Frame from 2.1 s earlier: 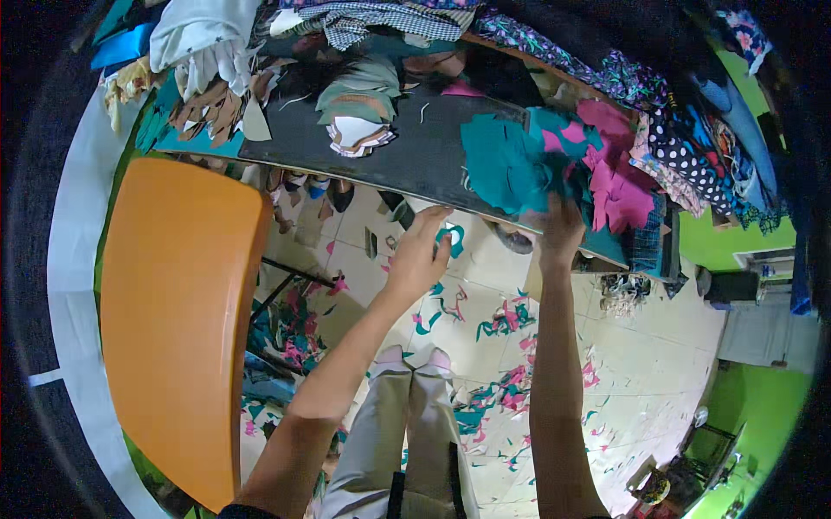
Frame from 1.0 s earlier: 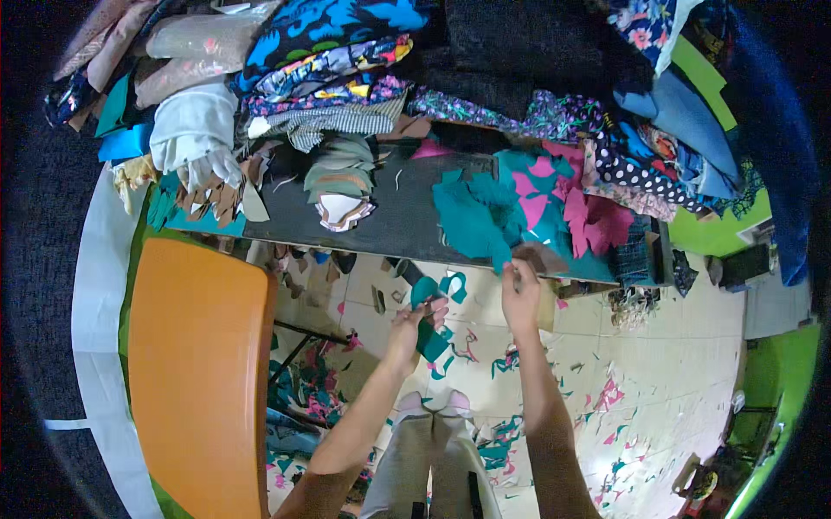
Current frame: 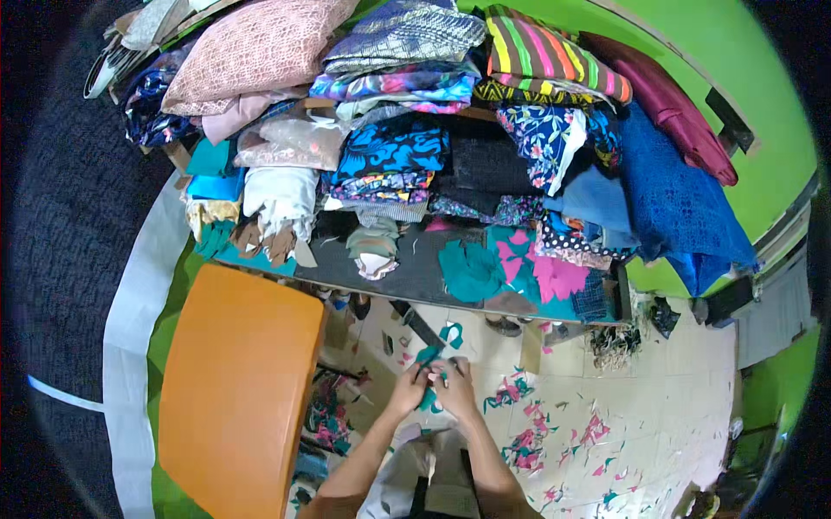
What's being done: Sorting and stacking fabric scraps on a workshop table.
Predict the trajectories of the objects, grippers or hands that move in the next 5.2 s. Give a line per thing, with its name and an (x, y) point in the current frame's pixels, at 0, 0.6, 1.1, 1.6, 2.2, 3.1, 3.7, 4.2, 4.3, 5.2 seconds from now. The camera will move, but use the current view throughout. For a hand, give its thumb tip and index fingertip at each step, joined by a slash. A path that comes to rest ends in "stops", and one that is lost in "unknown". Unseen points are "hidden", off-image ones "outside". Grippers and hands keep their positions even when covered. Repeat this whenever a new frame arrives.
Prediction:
stack of curved teal fabric pieces: (427, 367) (450, 360) (436, 320) (401, 317) (405, 305) (426, 328) (422, 304) (432, 319) (430, 311) (416, 301)
left hand: (427, 369)/(427, 367) (441, 351)/(447, 359) (422, 311)/(428, 318) (396, 303)/(404, 310) (398, 289)/(409, 295) (425, 327)/(429, 327) (419, 301)/(423, 297) (425, 308)/(428, 309) (421, 307)/(425, 308) (414, 297)/(414, 296)
right hand: (434, 377)/(439, 360) (465, 365)/(467, 356) (477, 287)/(464, 290) (466, 269)/(471, 271) (483, 278)/(482, 273) (463, 294)/(463, 285) (477, 275)/(481, 277) (451, 304)/(451, 300) (466, 297)/(469, 285) (465, 280)/(475, 279)

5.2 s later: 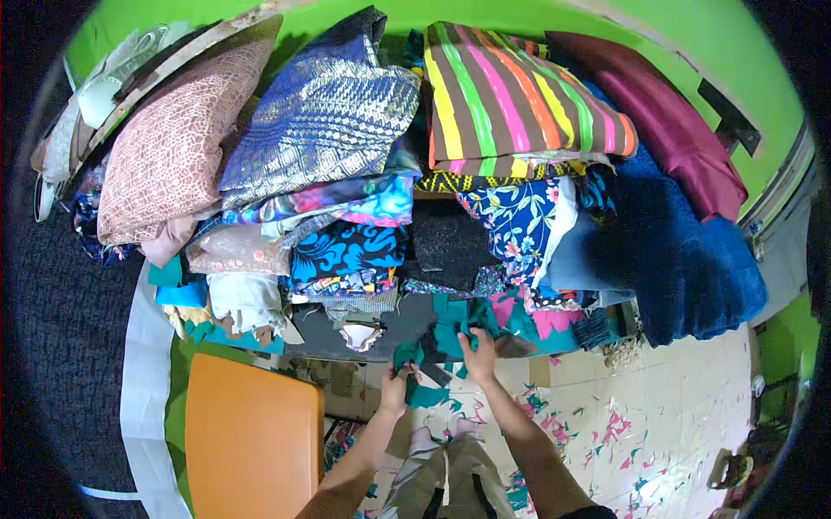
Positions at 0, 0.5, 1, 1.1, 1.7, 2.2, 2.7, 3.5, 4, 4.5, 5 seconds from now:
stack of curved teal fabric pieces: (413, 368) (410, 367) (422, 376) (424, 372) (412, 371) (433, 362) (422, 366) (418, 355) (423, 366) (421, 373) (420, 364)
left hand: (410, 366)/(410, 364) (407, 360)/(409, 358) (419, 368)/(418, 367) (415, 368)/(417, 369) (407, 367)/(407, 368) (428, 353)/(430, 354) (422, 346)/(417, 340) (407, 342)/(411, 345) (409, 346)/(421, 359) (418, 369)/(424, 366) (415, 354)/(416, 355)
right hand: (461, 336)/(472, 331) (479, 347)/(476, 351) (447, 361)/(446, 354) (467, 350)/(470, 338) (486, 330)/(486, 322) (457, 357)/(460, 352) (432, 361)/(425, 356) (467, 329)/(472, 321) (434, 358)/(435, 345) (438, 355)/(441, 347) (470, 358)/(474, 343)

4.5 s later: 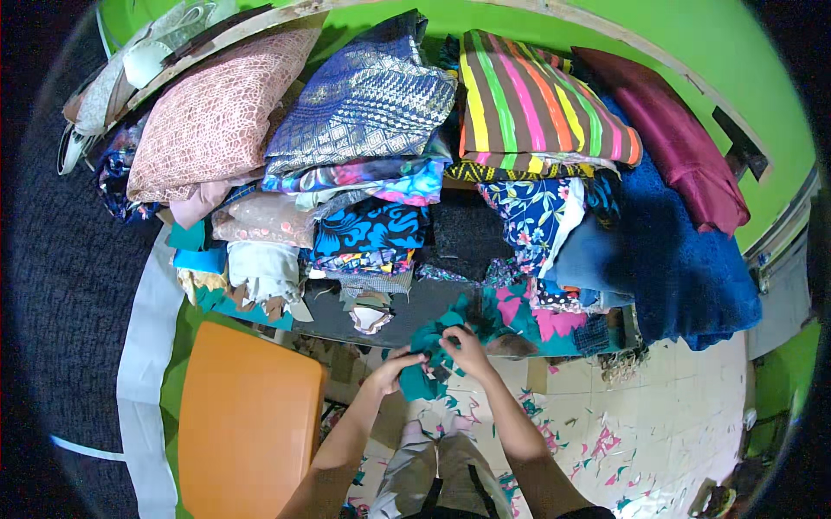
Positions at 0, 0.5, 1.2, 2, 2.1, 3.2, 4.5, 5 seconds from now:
stack of curved teal fabric pieces: (423, 359) (424, 351) (428, 363) (419, 341) (425, 337) (416, 337) (427, 341) (434, 309)
left hand: (421, 354)/(427, 353) (420, 341)/(420, 342) (417, 360)/(419, 357) (411, 342)/(411, 341) (412, 341)/(413, 339) (400, 342)/(401, 339) (424, 336)/(423, 332) (408, 297)/(406, 290)
right hand: (442, 343)/(445, 337) (471, 351)/(477, 338) (461, 354)/(462, 337) (496, 311)/(490, 308) (488, 317)/(484, 317) (476, 344)/(481, 335) (440, 347)/(439, 346) (443, 303)/(450, 301)

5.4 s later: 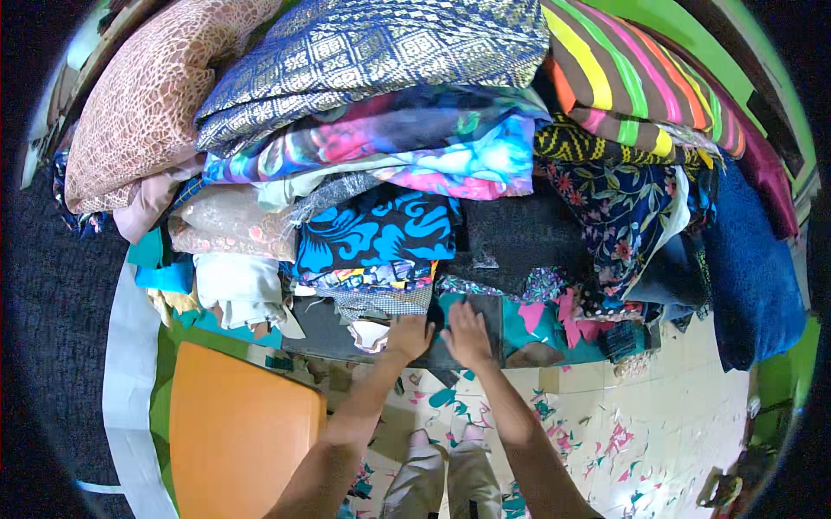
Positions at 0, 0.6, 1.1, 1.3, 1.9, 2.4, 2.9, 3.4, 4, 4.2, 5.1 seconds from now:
bunch of teal fabric scraps: hidden hidden hidden hidden hidden hidden (542, 325) (527, 322) (512, 327) (517, 328) (508, 328)
left hand: (429, 324)/(422, 307) (486, 352)/(483, 331) (509, 351)/(506, 331) (511, 351)/(508, 332) (509, 352)/(505, 336) (516, 349)/(509, 334) (524, 339)/(518, 322) (529, 328)/(525, 328) (496, 327)/(500, 320) (501, 333)/(508, 323) (496, 334)/(496, 323)
right hand: (448, 330)/(459, 308) (545, 335)/(554, 321) (525, 313)/(531, 294) (521, 316)/(526, 300) (528, 311)/(530, 300) (527, 298)/(528, 293) (585, 294)/(580, 282) (552, 305)/(548, 305) (539, 325)/(532, 296) (555, 287)/(553, 267) (548, 323)/(556, 288)

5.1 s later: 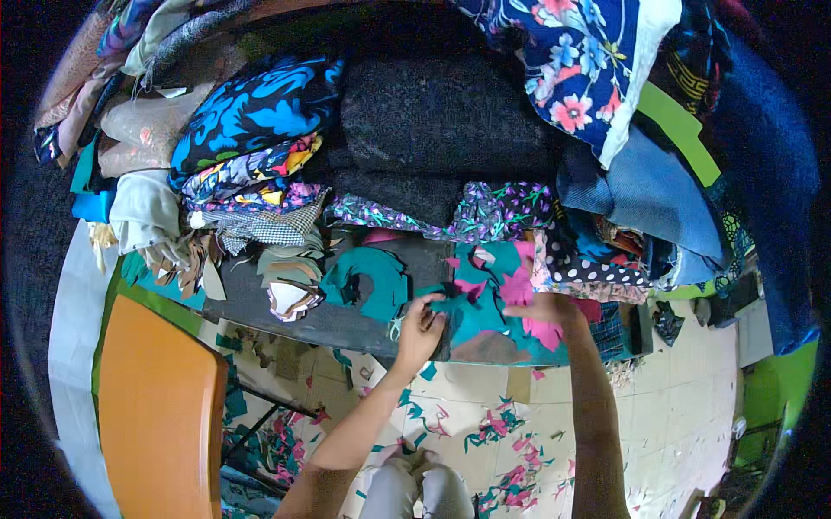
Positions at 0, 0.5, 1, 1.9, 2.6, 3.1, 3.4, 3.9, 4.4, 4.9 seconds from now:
bunch of teal fabric scraps: (457, 311) (465, 313) (454, 308) (470, 311) (447, 311) (444, 323) (479, 346) (443, 384) (434, 383) (427, 394)
pile of pink fabric scraps: (539, 301) (543, 296) (531, 280) (557, 284) stops
left hand: (440, 317)/(441, 302) (449, 330)/(450, 311) (448, 322)/(450, 308) (464, 316)/(469, 306) (432, 302)/(440, 302) (456, 339)/(456, 320) (475, 359)/(475, 336) (441, 372)/(451, 369) (414, 369)/(433, 369) (379, 349)/(439, 376)
right hand: (511, 312)/(523, 269) (554, 311)/(564, 296) (526, 308)/(526, 287) (590, 276)/(595, 266) (566, 296)/(571, 277) (554, 322)/(542, 314) (511, 335)/(503, 326) (460, 391)/(466, 361) (456, 404)/(449, 399) (463, 394)/(458, 390)

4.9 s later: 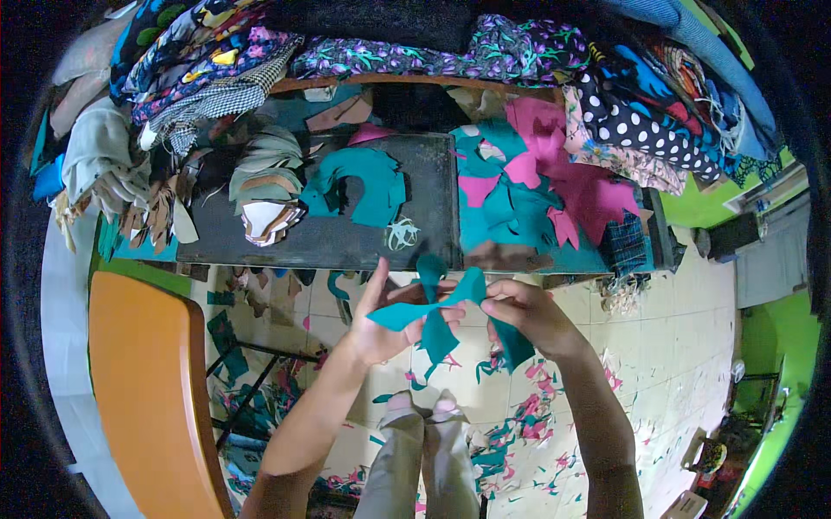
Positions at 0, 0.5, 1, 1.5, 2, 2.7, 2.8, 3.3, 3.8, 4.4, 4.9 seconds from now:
bunch of teal fabric scraps: (441, 311) (434, 309) (431, 294) (425, 312) (441, 334) (472, 384) (469, 373) (443, 327) (438, 322) (480, 347) (461, 343)
left hand: (377, 258)/(454, 286) (405, 279)/(452, 312) (438, 285)/(450, 295) (427, 302)/(442, 310) (456, 349)/(458, 337) (479, 385)/(486, 386) (481, 365)/(489, 381) (448, 309)/(461, 310) (440, 307)/(447, 306) (454, 320)/(484, 319) (468, 345)/(467, 344)
right hand: (487, 306)/(479, 302) (505, 344)/(499, 343) (499, 253)/(504, 244) (513, 310)/(508, 304) (505, 348)/(491, 352) (490, 375)/(495, 371) (499, 355)/(500, 351) (486, 205)/(509, 184) (583, 222)/(556, 210) (541, 334)/(520, 340) (511, 353)/(504, 313)

